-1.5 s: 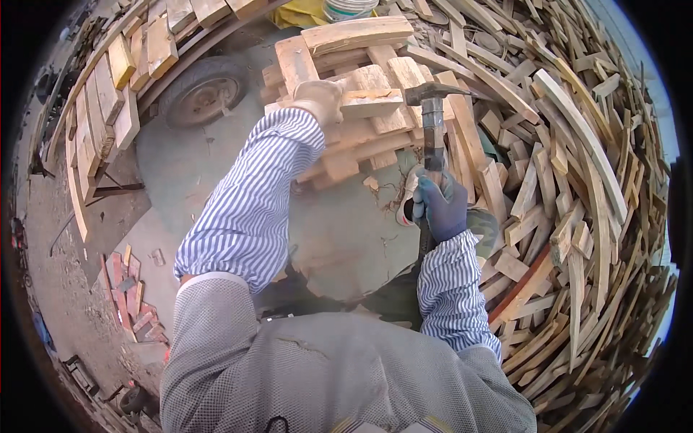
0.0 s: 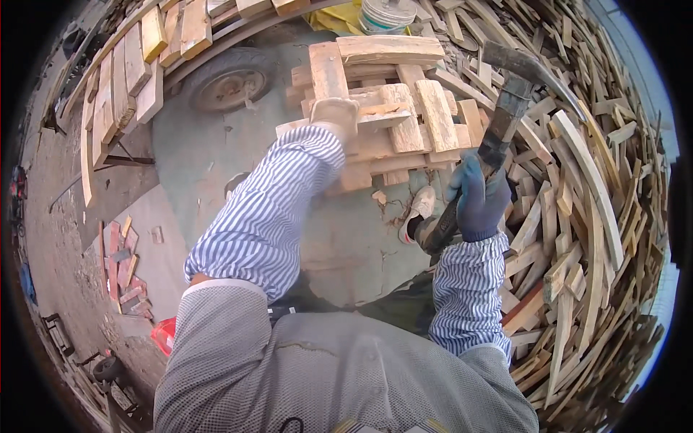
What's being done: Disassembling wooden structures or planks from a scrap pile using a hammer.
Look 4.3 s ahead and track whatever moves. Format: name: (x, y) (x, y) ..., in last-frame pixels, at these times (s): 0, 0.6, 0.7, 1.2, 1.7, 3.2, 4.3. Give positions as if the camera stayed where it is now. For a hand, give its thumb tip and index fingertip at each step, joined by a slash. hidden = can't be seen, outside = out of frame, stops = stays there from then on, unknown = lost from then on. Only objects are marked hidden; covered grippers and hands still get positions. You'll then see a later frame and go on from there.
claw hammer: (498, 135) (430, 149) (414, 133) (429, 136) (441, 125) (441, 105) (467, 128)
right hand: (472, 162)/(464, 158) (410, 160)/(412, 161) (406, 157)/(409, 159) (432, 162)/(442, 164) (451, 151)/(468, 155) (465, 132)/(463, 117) (455, 147)/(450, 147)

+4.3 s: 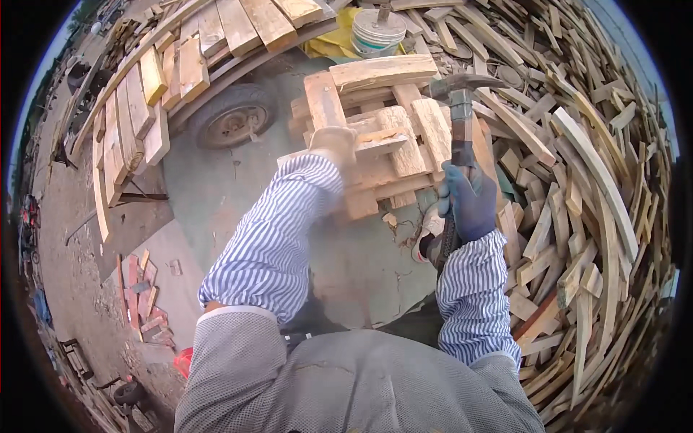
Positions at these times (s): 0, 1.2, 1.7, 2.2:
claw hammer: (461, 149) (473, 136) (415, 167) (438, 180)
short flat wooden plank: (342, 150) (343, 151) (337, 149) (315, 155)
left hand: (348, 153)/(349, 144) (348, 150)/(348, 142) (336, 159)/(337, 135) (302, 150)/(288, 117)
right hand: (451, 171)/(446, 170) (448, 161)/(447, 170) (408, 186)/(412, 193) (427, 190)/(427, 195)

